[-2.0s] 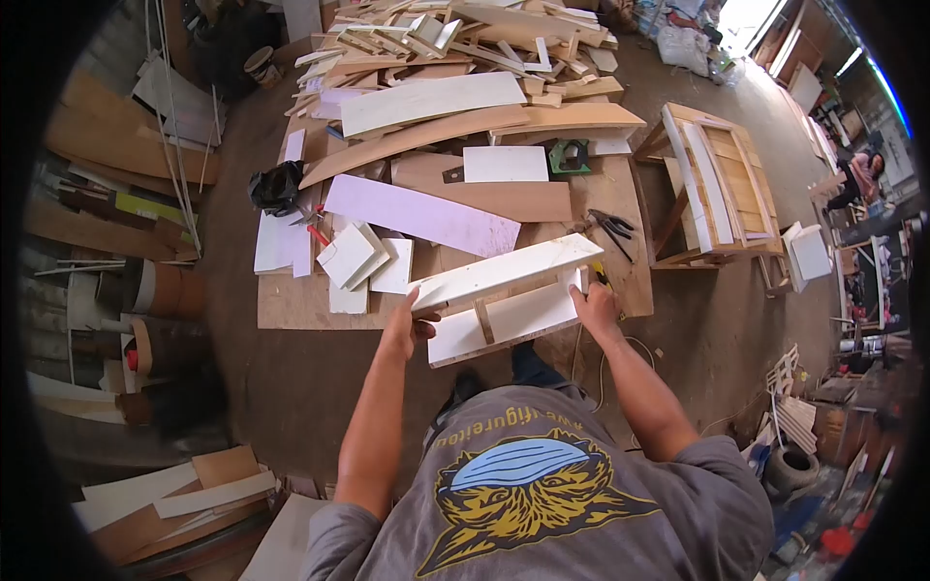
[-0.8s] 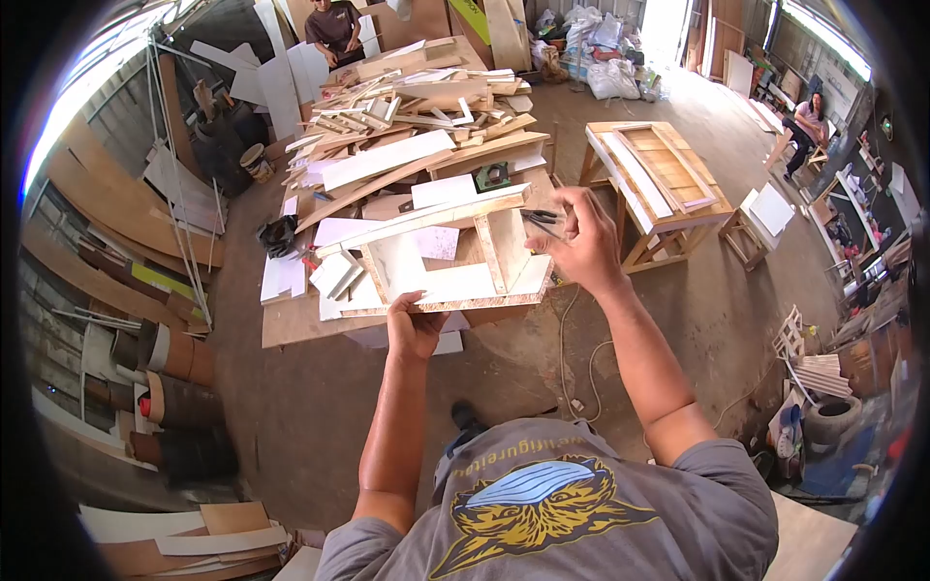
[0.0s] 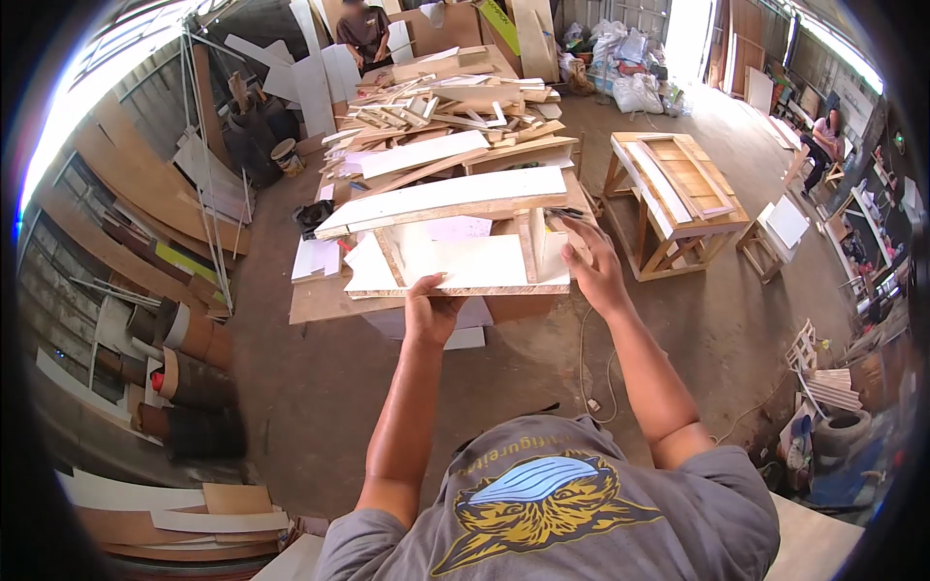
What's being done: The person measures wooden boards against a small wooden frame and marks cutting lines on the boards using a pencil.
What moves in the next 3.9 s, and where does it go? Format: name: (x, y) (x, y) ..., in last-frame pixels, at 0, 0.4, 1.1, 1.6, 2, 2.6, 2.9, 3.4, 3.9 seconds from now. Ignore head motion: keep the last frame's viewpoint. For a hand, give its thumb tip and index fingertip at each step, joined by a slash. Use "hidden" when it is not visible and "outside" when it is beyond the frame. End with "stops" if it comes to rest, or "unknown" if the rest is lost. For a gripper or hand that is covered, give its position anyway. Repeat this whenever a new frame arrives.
small white wooden frame: (453, 244) (408, 245) (401, 241) (441, 218) (456, 205) (485, 190) (472, 188) (426, 197) (415, 224)
left hand: (436, 273)/(445, 263) (424, 276)/(417, 261) (407, 270)/(416, 266) (423, 246)/(425, 250) (437, 232)/(443, 233) (473, 214)/(477, 215) (464, 216)/(466, 217) (428, 228)/(433, 228) (368, 262)/(391, 250)
right hand: (557, 248)/(565, 217) (515, 255)/(523, 234) (514, 252)/(524, 235) (545, 228)/(554, 209) (563, 215)/(569, 201) (590, 191)/(591, 186) (580, 190)/(586, 183) (539, 205)/(547, 205) (534, 240)/(529, 239)

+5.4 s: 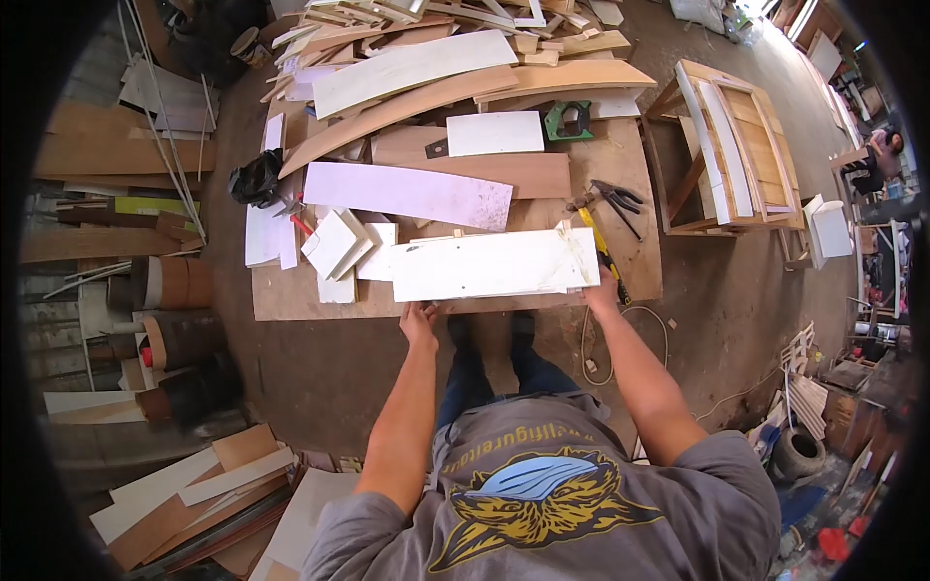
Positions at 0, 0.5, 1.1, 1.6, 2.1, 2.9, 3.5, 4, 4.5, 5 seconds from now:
long pale lilac board: (407, 195) (407, 195) (403, 185) (426, 193) (504, 248) (514, 267) (512, 267) (524, 269) (525, 280) (521, 280)
left hand: (414, 298)/(420, 296) (372, 247)/(386, 245) (375, 198)/(392, 205) (358, 188)/(368, 191) (457, 258)/(467, 257) (396, 276)/(389, 265) stops
right hand: (588, 276)/(586, 269) (516, 201)/(526, 186) (444, 213)/(432, 163) (474, 229)/(463, 188) (516, 296)/(500, 231) (521, 297)/(493, 254) (511, 297)/(481, 248) (560, 266)/(569, 222) (592, 249)/(597, 229) (601, 240)/(602, 237)

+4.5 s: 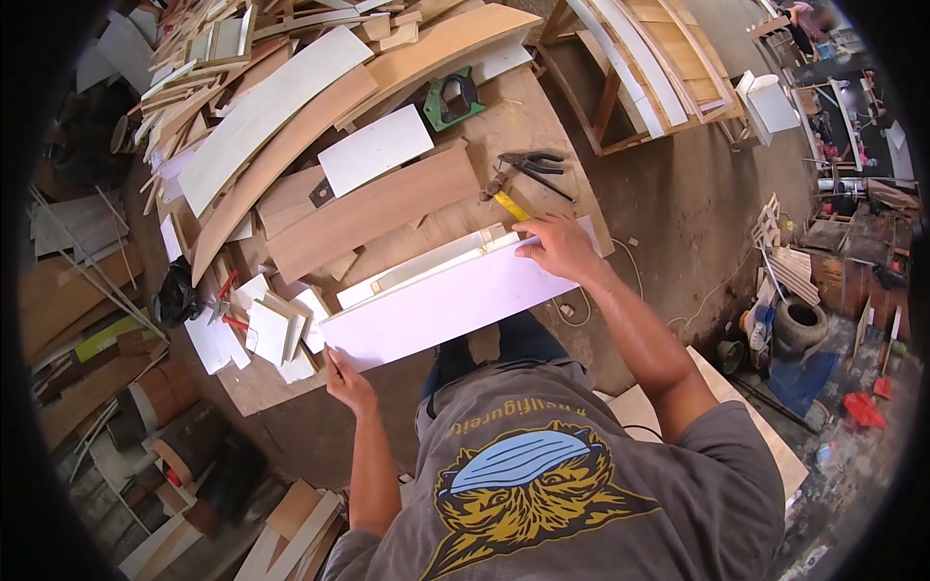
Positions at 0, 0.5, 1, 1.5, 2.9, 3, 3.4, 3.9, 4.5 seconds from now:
long pale lilac board: (462, 296) (460, 295) (480, 285) (480, 281) (475, 283) stops
dark pencil with blue end: (546, 183) (546, 183) (546, 183) (535, 184) (619, 197) (591, 221) (574, 238) stops
left hand: (334, 353)/(327, 342) (332, 354)/(326, 344) (395, 325)/(356, 310) (529, 317)/(511, 251) (518, 310)/(513, 248) stops
right hand: (520, 255)/(518, 228) (527, 238)/(526, 232) (560, 190)/(563, 186) (555, 200)/(560, 192) (587, 193)/(585, 187) (563, 214)/(561, 211) (537, 235)/(541, 230) stops

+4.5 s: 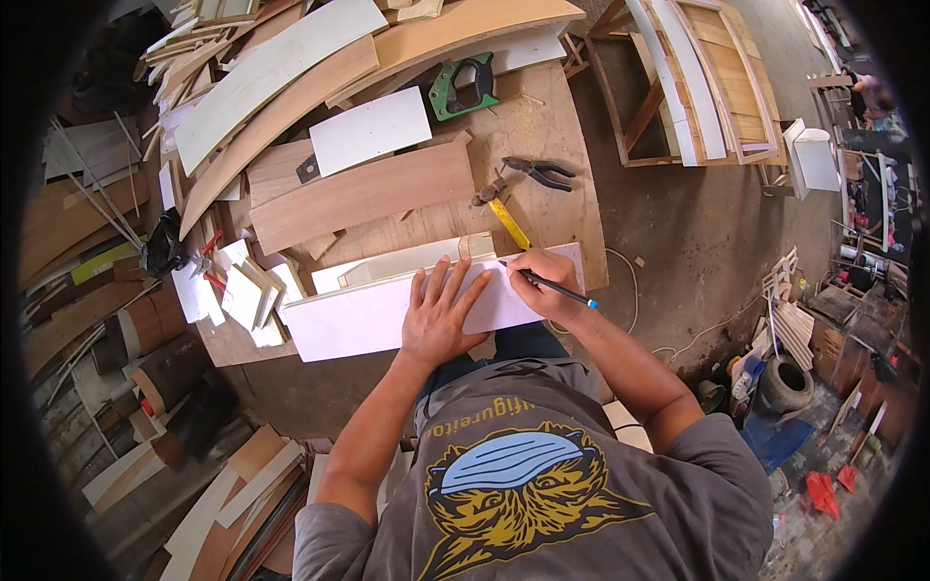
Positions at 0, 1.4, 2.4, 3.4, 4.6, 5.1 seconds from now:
long pale lilac board: (434, 304) (435, 304) (283, 224) (268, 190) (257, 187) (257, 187)
long brown plywood board: (363, 196) (363, 196) (410, 188) (382, 198) (412, 272) (415, 302)
dark pencil with blue end: (551, 285) (566, 278) (438, 168) (446, 130) (486, 194) (494, 222)
left hand: (484, 334)/(487, 274) (484, 333)/(486, 274) (298, 245)/(280, 195) (285, 197)/(270, 155) (280, 304)/(267, 293) (301, 334)/(285, 317)
right hand: (511, 270)/(518, 269) (518, 264)/(522, 257) (444, 186)/(459, 182) (459, 156)/(473, 151) (504, 226)/(528, 232) (502, 256)/(515, 263)

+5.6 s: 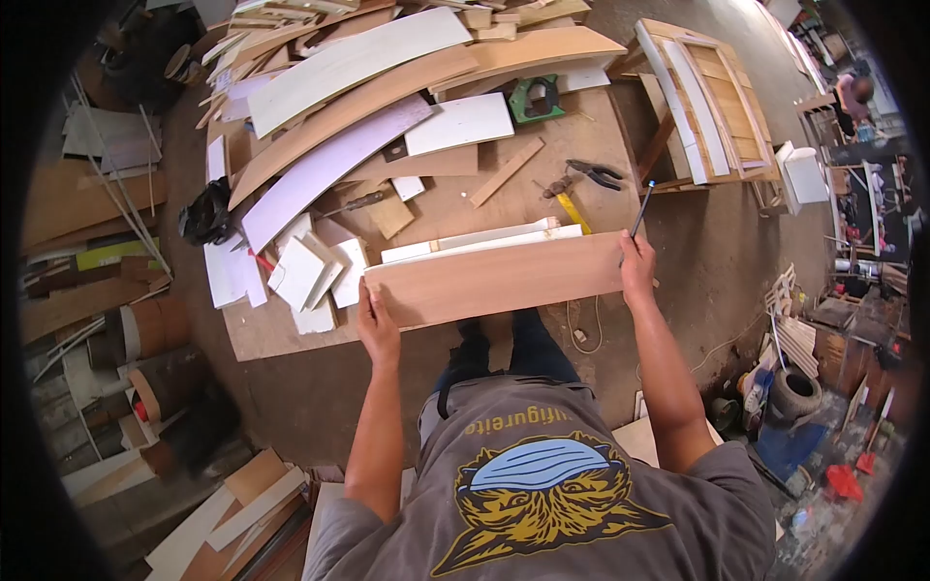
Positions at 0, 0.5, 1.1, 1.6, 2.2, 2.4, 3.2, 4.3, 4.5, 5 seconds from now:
long brown plywood board: (497, 277) (499, 273) (499, 272) (495, 283) (500, 279) (501, 277) (500, 275) (517, 275) stops
dark pencil with blue end: (641, 214) (633, 196) (631, 207) (632, 236) (625, 238) (624, 235) (626, 234) (659, 219) (639, 237) (630, 241)
left hand: (375, 293)/(362, 276) (371, 288)/(361, 276) (365, 293)/(354, 280) (371, 310)/(351, 293) (383, 277)/(356, 269) (373, 285)/(357, 271) (366, 275)/(362, 260) (569, 257)/(555, 222) stops
right hand: (625, 232)/(623, 251) (618, 217)/(615, 234) (625, 221)/(616, 234) (633, 246)/(628, 256) (625, 254)/(623, 269) (625, 251)/(622, 265) (626, 250)/(622, 266) (627, 219)/(623, 226) (601, 228)/(605, 229) (597, 229)/(602, 229)

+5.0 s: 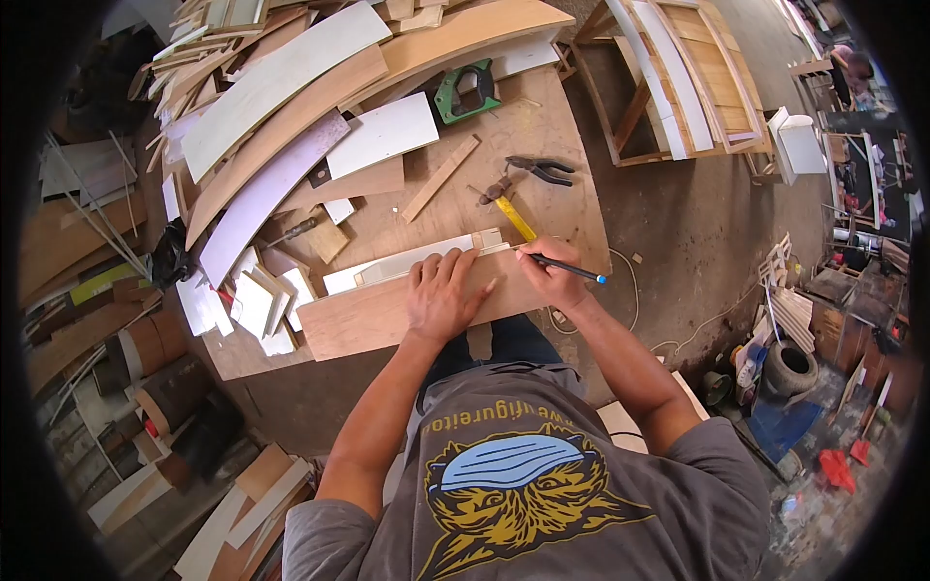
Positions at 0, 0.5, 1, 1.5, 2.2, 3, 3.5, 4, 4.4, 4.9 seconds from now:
dark pencil with blue end: (562, 266) (564, 264) (563, 263) (565, 264) (537, 228) (400, 150) (430, 165) (445, 121) (447, 110) (446, 124)
short brown plywood board: (349, 182) (349, 182) (349, 182) (349, 182) (349, 182) (329, 192) (356, 202) (269, 201) (276, 193) (287, 189)
right hand: (522, 253)/(528, 253) (520, 253)/(527, 254) (520, 251)/(527, 253) (519, 252)/(526, 254) (510, 213)/(506, 215) (386, 163)/(386, 177) (416, 183)/(417, 198) (434, 144)/(444, 145) (423, 131)/(434, 136) (432, 147)/(444, 152)

